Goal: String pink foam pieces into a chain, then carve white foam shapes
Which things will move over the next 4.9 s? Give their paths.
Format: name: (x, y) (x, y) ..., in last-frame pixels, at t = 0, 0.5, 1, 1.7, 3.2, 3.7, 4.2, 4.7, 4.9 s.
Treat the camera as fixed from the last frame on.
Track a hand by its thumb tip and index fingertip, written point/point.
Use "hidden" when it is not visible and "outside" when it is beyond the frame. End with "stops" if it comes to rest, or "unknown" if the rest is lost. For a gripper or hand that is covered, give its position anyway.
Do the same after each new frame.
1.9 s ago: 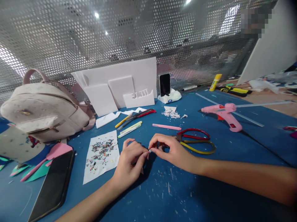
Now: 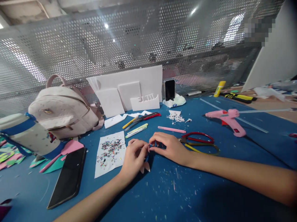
left hand: (148, 144)/(150, 154) (150, 146)/(150, 156) (150, 146)/(151, 156) (150, 146)/(151, 155) (148, 144)/(149, 143) (149, 144)/(150, 146) (149, 145)/(149, 148) (151, 146)/(154, 147) (152, 146)/(155, 150)
right hand: (150, 149)/(151, 147) (152, 146)/(153, 150) (153, 146)/(154, 152) (154, 146)/(154, 150) (151, 144)/(152, 144) (152, 141)/(153, 143) stops

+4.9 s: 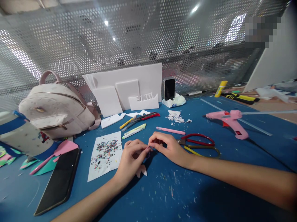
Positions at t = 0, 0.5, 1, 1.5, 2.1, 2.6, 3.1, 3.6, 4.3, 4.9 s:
left hand: (149, 148)/(153, 152) (148, 147)/(152, 154) (149, 148)/(152, 155) (146, 146)/(148, 147) (146, 146)/(146, 150) (144, 145)/(145, 139) (147, 148)/(146, 147) (146, 147)/(148, 147) (147, 148)/(146, 148) (148, 150)/(145, 149)
right hand: (149, 143)/(150, 147) (150, 144)/(149, 145) (150, 144)/(150, 149) (150, 141)/(151, 145) (149, 144)/(148, 146) (152, 137)/(153, 140) (153, 134)/(154, 138) (153, 134)/(154, 137) stops

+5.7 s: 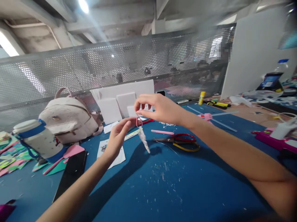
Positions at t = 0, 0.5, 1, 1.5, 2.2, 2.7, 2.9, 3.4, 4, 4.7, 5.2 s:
chain of pink foam pieces on thread: (143, 138) (140, 142) (140, 137) (138, 137) (139, 139) (140, 139) (142, 138) (138, 139) (139, 138) (138, 136) (136, 137)
left hand: (132, 121)/(138, 119) (140, 118)/(139, 116) (137, 116)/(134, 117) (136, 115)/(136, 117) (138, 117)/(139, 118) (137, 115)/(138, 118) (138, 118)/(139, 121) (138, 118)/(139, 118) (137, 117)/(136, 116) (132, 112)/(130, 112) (132, 112)/(131, 113)
right hand: (138, 113)/(139, 115) (136, 108)/(136, 111) (136, 111)/(135, 114) (136, 111)/(135, 114) (137, 111)/(137, 114) (137, 111)/(137, 114) (137, 112)/(137, 114) (136, 113)/(136, 115) (135, 115)/(136, 117) (133, 119)/(133, 123) (131, 117)/(129, 118)

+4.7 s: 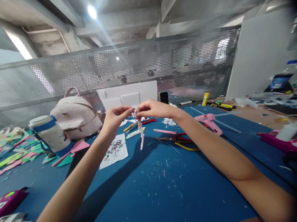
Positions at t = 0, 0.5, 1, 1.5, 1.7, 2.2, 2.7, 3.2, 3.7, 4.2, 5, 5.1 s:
right hand: (136, 116)/(137, 120) (134, 114)/(133, 115) (134, 114)/(133, 114) (135, 115)/(134, 115) (135, 116)/(133, 116) (136, 116)/(135, 117) (136, 114)/(136, 114) (136, 107)/(135, 109) stops

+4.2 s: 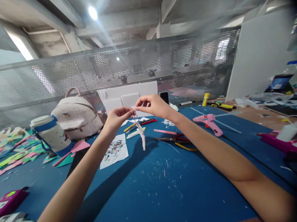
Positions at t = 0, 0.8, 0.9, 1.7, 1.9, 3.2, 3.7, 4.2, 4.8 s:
chain of pink foam pieces on thread: (141, 133) (143, 131) (143, 131) (139, 132) (136, 133) (144, 142) (145, 145) (147, 148) (148, 148)
scissors with red and yellow handles: (179, 141) (179, 141) (179, 141) (179, 141) (179, 141) (181, 135) (182, 138) (174, 140) (175, 140)
left hand: (137, 112)/(135, 112) (137, 113)/(136, 114) (136, 112)/(136, 114) (138, 113)/(140, 114) (137, 111)/(140, 113) (143, 125)/(145, 130) (146, 128)/(148, 134) (151, 132)/(153, 140) (151, 130)/(153, 136)
right hand: (136, 109)/(137, 110) (136, 108)/(137, 109) (136, 108)/(137, 109) (136, 108)/(138, 110) (137, 108)/(137, 110) (188, 140)/(186, 139) (173, 141)/(182, 139) (165, 141)/(175, 140) (166, 141)/(178, 143)

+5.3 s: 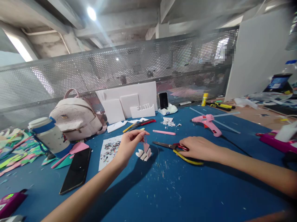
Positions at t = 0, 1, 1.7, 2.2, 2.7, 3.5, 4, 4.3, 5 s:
chain of pink foam pieces on thread: (146, 150) (149, 156) (152, 158) (147, 149) (152, 140) (149, 134) (150, 133) (152, 132) (153, 133)
left hand: (146, 132)/(149, 135) (146, 136)/(147, 134) (147, 137)/(146, 137) (146, 126)/(145, 129) (137, 127)/(147, 132) (145, 143)/(146, 142) (146, 144)/(143, 140) (145, 143)/(143, 140) (144, 142)/(146, 136)
right hand: (179, 151)/(189, 152) (148, 140)/(150, 141) (146, 140)/(150, 140) (147, 153)/(145, 150) (149, 131)/(147, 131) (152, 126)/(149, 118) (154, 125)/(150, 117) (154, 121)/(151, 115) (152, 122)/(147, 117)

